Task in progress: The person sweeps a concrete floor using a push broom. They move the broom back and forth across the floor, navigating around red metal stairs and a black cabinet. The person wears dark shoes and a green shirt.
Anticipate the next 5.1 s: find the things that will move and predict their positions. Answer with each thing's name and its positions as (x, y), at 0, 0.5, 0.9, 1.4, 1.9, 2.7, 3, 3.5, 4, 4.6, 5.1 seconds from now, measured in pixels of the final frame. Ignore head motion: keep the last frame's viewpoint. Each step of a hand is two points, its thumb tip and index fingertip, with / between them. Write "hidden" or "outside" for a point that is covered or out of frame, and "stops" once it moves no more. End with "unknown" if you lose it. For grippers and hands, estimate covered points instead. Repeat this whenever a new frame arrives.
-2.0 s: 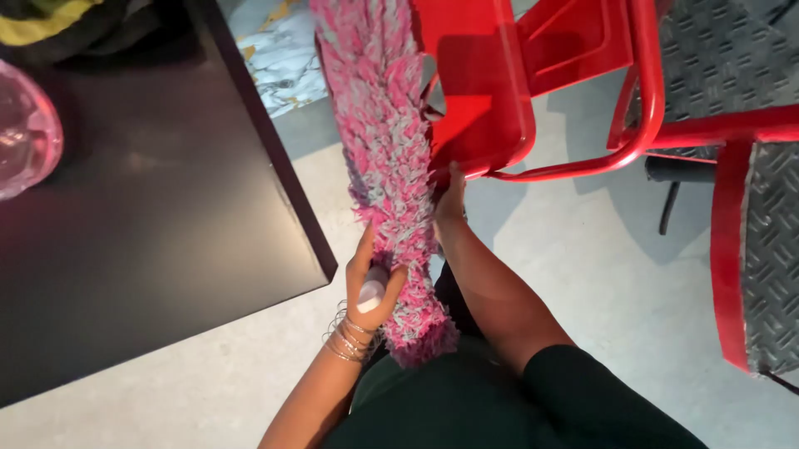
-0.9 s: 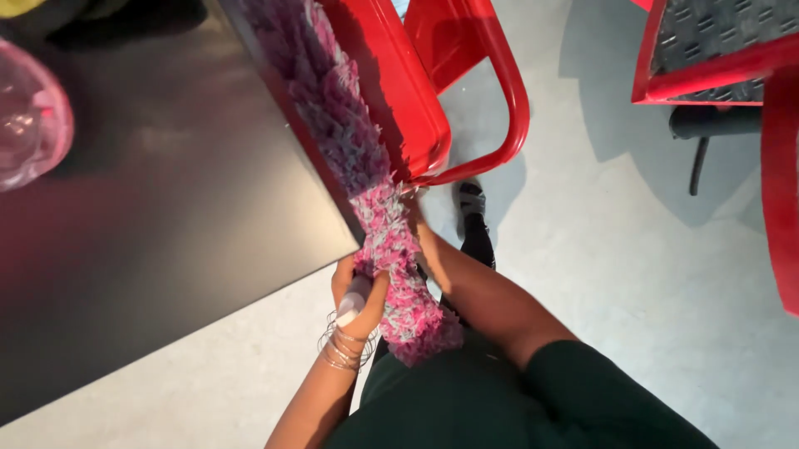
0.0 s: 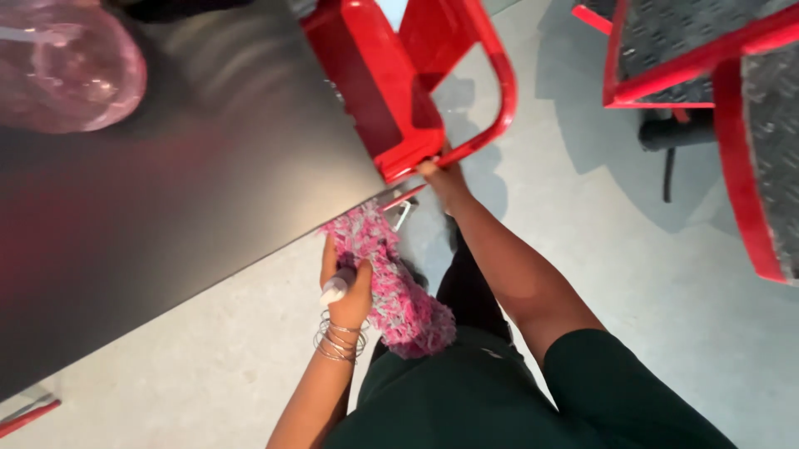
push broom with grey handle: (342, 282) (357, 246) (384, 264) (431, 266) (591, 226) (475, 120) (541, 149) (520, 122) (547, 65) (595, 147) (564, 98)
pink and grey fluffy duster: (365, 237) (376, 193) (372, 166) (370, 84) stops
red metal high chair: (393, 94) (349, 101) stops
left hand: (365, 261)/(335, 228) (377, 228)/(332, 202) (400, 261)/(391, 250) (467, 278)/(468, 265) (628, 255)/(612, 254) (484, 149)/(480, 140) (563, 181)/(561, 177) (538, 163)/(531, 154) (555, 119)/(552, 99) (606, 203)/(601, 200) (551, 149)/(559, 138)
right hand: (416, 161)/(420, 134) (430, 260)/(411, 221) (391, 166)/(374, 144) (446, 325)/(430, 281) (769, 406)/(743, 367) (517, 206)/(511, 200) (621, 236)/(614, 227) (564, 206)/(562, 192) (585, 168)/(588, 155) (637, 249)/(641, 235) (555, 177)/(558, 171)

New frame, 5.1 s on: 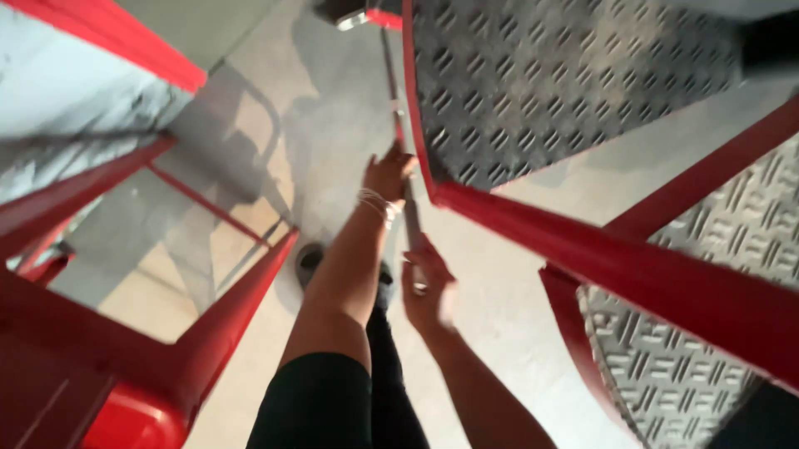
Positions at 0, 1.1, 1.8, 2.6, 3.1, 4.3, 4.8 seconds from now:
push broom with grey handle: (398, 131) (468, 253) (439, 239) (311, 263) (398, 290) (369, 259) (453, 359)
left hand: (408, 179)/(413, 162) (476, 293)/(477, 281) (457, 279)/(456, 265) (366, 281)/(352, 272) (444, 323)/(437, 314) (392, 296)/(381, 273) (458, 387)/(457, 368)
right hand: (409, 265)/(409, 256) (478, 382)/(482, 375) (488, 371)/(491, 360) (411, 379)/(406, 370) outside (413, 401)/(421, 380) outside

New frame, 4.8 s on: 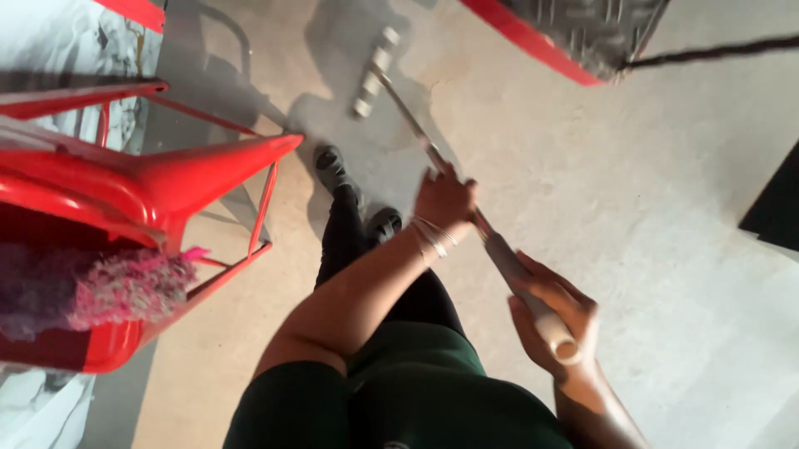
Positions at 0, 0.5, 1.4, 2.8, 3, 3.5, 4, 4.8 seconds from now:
push broom with grey handle: (437, 158) (422, 197) (476, 200) (451, 134) (516, 158) (499, 141) (526, 168) (498, 160)
left hand: (473, 207)/(466, 188) (454, 240)/(447, 217) (495, 238)/(485, 235) (433, 92)/(430, 79) (499, 135)/(501, 121) (467, 91)/(468, 72) (499, 124)/(500, 116) (502, 198)/(503, 191)
right hand: (514, 293)/(517, 278) (488, 298)/(488, 281) (515, 295)/(522, 277) (455, 127)/(464, 115) (526, 178)/(532, 168) (504, 148)/(506, 136) (539, 183)/(547, 179) (522, 236)/(533, 230)

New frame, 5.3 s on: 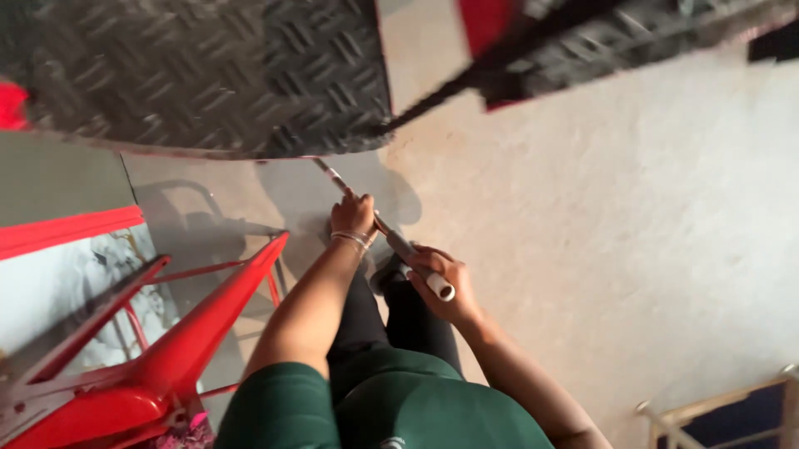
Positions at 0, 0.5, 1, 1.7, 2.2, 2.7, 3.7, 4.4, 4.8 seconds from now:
push broom with grey handle: (348, 193) (482, 224) (425, 258) (423, 250) (553, 260) (468, 195) (520, 172) (451, 102) (622, 130)
left hand: (380, 216)/(371, 209) (489, 262)/(483, 255) (432, 295)/(427, 289) (434, 276)/(417, 269) (539, 300)/(527, 294) (469, 226)/(461, 220) (505, 199)/(494, 202) (443, 147)/(433, 130) (598, 181)/(589, 173)
right hand: (413, 276)/(414, 262) (545, 335)/(552, 322) (503, 349)/(497, 328) (494, 326)/(495, 306) (598, 377)/(609, 367) (513, 279)/(518, 266) (558, 239)/(567, 232) (504, 165)/(511, 153) (670, 191)/(681, 183)

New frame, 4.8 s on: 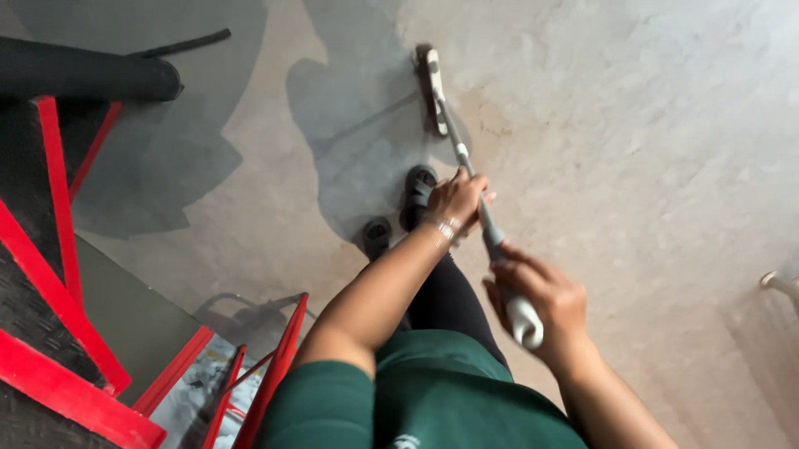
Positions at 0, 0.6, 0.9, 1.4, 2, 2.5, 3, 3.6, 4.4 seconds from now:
push broom with grey handle: (466, 165) (377, 155) (493, 98) (311, 128) (351, 51) outside (220, 19) outside outside
left hand: (495, 195)/(485, 186) (418, 165)/(414, 169) (540, 131)/(525, 126) (390, 151)/(375, 142) (425, 94)/(424, 92) outside/(465, 3) (315, 47)/(295, 51) outside outside
right hand: (493, 281)/(499, 271) (466, 208)/(463, 187) (560, 208)/(570, 192) (392, 155)/(387, 135) (513, 48)/(502, 9) outside outside outside outside

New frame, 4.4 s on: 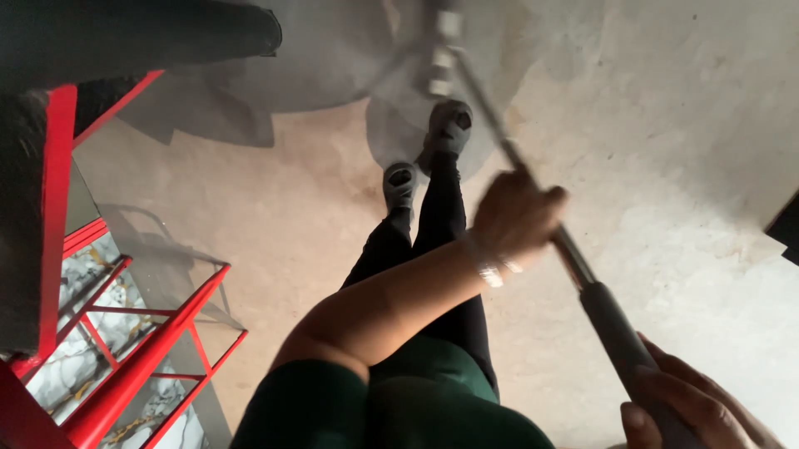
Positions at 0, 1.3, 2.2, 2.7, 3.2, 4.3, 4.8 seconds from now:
push broom with grey handle: (514, 157) outside outside outside outside outside outside
left hand: (555, 211)/(544, 209) (514, 23)/(504, 8) outside outside outside outside outside
right hand: (619, 371)/(642, 352) (581, 38)/(579, 13) outside outside outside unknown

